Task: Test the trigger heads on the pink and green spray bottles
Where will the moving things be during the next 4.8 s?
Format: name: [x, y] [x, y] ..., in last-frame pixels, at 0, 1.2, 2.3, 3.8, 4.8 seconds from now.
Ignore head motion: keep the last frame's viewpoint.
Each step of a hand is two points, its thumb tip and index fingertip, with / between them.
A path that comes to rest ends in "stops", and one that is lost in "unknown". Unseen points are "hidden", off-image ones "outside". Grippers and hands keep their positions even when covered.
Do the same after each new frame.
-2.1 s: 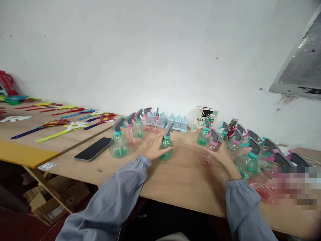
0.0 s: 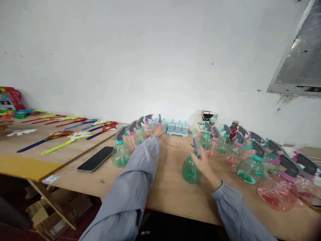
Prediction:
green spray bottle: [192, 166] [192, 168] [189, 169] [219, 157] [217, 156]
pink spray bottle: [160, 127] [163, 144] [165, 144] [165, 145] [193, 169]
left hand: [167, 130]/[164, 126] [167, 149]/[170, 143] [170, 154]/[172, 145] [169, 154]/[172, 146] [131, 145]/[124, 136]
right hand: [191, 152]/[190, 142] [193, 149]/[191, 143] [198, 142]/[193, 147] [219, 140]/[231, 137] [188, 157]/[188, 145]

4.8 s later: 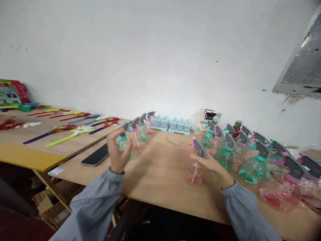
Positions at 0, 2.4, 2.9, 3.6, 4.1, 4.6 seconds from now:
pink spray bottle: [196, 167] [208, 170] [238, 177] [241, 176] stops
green spray bottle: [124, 145] [162, 154] [162, 155] [178, 164] [186, 166] [185, 166]
pink spray bottle: [135, 135] [135, 135] [135, 135] [135, 135] [134, 137] [142, 141]
left hand: [135, 141]/[128, 133] [169, 155]/[165, 139] [168, 153]/[165, 139] [180, 163]/[181, 154] [140, 132]/[128, 125] unknown
right hand: [190, 155]/[190, 144] [211, 148]/[208, 146] [237, 156]/[244, 152] [178, 155]/[187, 141] [184, 144]/[183, 140] [189, 143]/[187, 144]

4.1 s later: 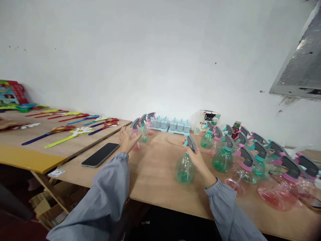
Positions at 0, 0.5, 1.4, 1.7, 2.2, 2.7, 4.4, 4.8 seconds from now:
green spray bottle: [186, 166] [186, 166] [188, 168] [191, 163] [193, 160] [195, 138] stops
pink spray bottle: [134, 137] [142, 142] [155, 150] [155, 150] [155, 150] [156, 151] [189, 170] [188, 170]
green spray bottle: [143, 131] [143, 131] [143, 131] [143, 131] [143, 131] [143, 131] hidden [159, 147]
right hand: [184, 144]/[183, 140] [189, 143]/[187, 144] [193, 142]/[189, 144] [190, 144]/[189, 142] [186, 158]/[197, 150] [190, 136]/[200, 134] [188, 147]/[188, 151] [193, 144]/[191, 150]

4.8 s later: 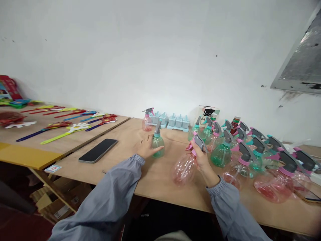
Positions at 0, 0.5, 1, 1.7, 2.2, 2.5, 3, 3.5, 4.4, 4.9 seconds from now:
pink spray bottle: [186, 165] [185, 166] [186, 158] [198, 142] [197, 138] stops
green spray bottle: [157, 143] [158, 143] [158, 143] [157, 143] [158, 144] [170, 155] [177, 158] [179, 159] [181, 164] [180, 162]
pink spray bottle: [147, 121] [147, 121] [147, 121] [147, 121] [147, 121] [147, 121] [147, 120] [149, 128] [154, 144] [153, 144]
left hand: [162, 146]/[156, 135] [163, 146]/[156, 135] [163, 146]/[157, 136] [162, 146]/[156, 136] [162, 146]/[158, 135] [172, 156]/[171, 146] [153, 122]/[150, 118] [152, 130]/[152, 125] [159, 146]/[159, 138] [159, 147]/[159, 138]
right hand: [191, 139]/[189, 145] [188, 141]/[187, 146] [190, 140]/[191, 144] [198, 127]/[199, 130] [196, 133]/[212, 128] [171, 145]/[179, 132] [175, 144]/[178, 134] [182, 137]/[178, 134] [186, 134]/[183, 140] [187, 135]/[184, 140]

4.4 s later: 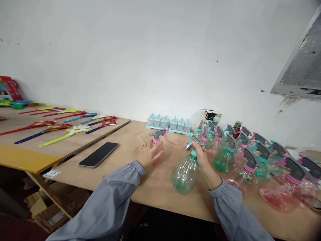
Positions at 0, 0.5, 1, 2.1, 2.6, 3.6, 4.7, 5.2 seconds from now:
green spray bottle: [186, 171] [186, 169] [194, 166] [207, 167] stops
pink spray bottle: [156, 149] [156, 149] [156, 148] [163, 155] [172, 154] [174, 160] [152, 148] [148, 134]
left hand: [161, 151]/[161, 142] [161, 151]/[161, 142] [161, 151]/[161, 142] [169, 149]/[169, 134] [173, 143]/[176, 137] [172, 147]/[173, 143] [158, 135]/[156, 134] unknown
right hand: [191, 140]/[187, 145] [191, 140]/[188, 145] [197, 141]/[194, 142] [205, 151]/[205, 151] [206, 151]/[205, 152] [206, 151]/[204, 155] [210, 153]/[210, 153] [202, 164]/[208, 152]

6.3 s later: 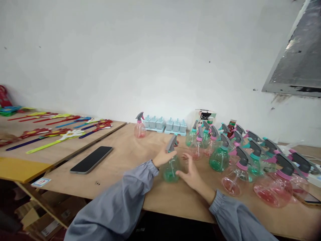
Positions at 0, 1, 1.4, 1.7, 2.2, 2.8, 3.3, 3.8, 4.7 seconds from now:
green spray bottle: [192, 137] [192, 137] [192, 137] [192, 137] [192, 137] [192, 137] [192, 137] [192, 135] [193, 160]
pink spray bottle: [198, 145] [199, 145] [198, 145] [197, 147] [192, 151] [190, 155] [174, 164] [165, 161] hidden
green spray bottle: [172, 165] [166, 173] [166, 172] [159, 157] [131, 136] [132, 133] stops
left hand: [181, 152]/[179, 143] [170, 149]/[173, 149] [170, 148]/[172, 148] [163, 138]/[165, 136] [137, 126]/[135, 126] [131, 121]/[117, 117] [184, 157]/[179, 143] [170, 143]/[173, 141] unknown
right hand: [176, 169]/[183, 153] [192, 149]/[204, 143] [192, 150]/[203, 144] [191, 151]/[202, 144] [185, 157]/[196, 148] [183, 164]/[192, 155] [176, 167]/[180, 157] [186, 134]/[197, 133] [190, 164]/[199, 154]

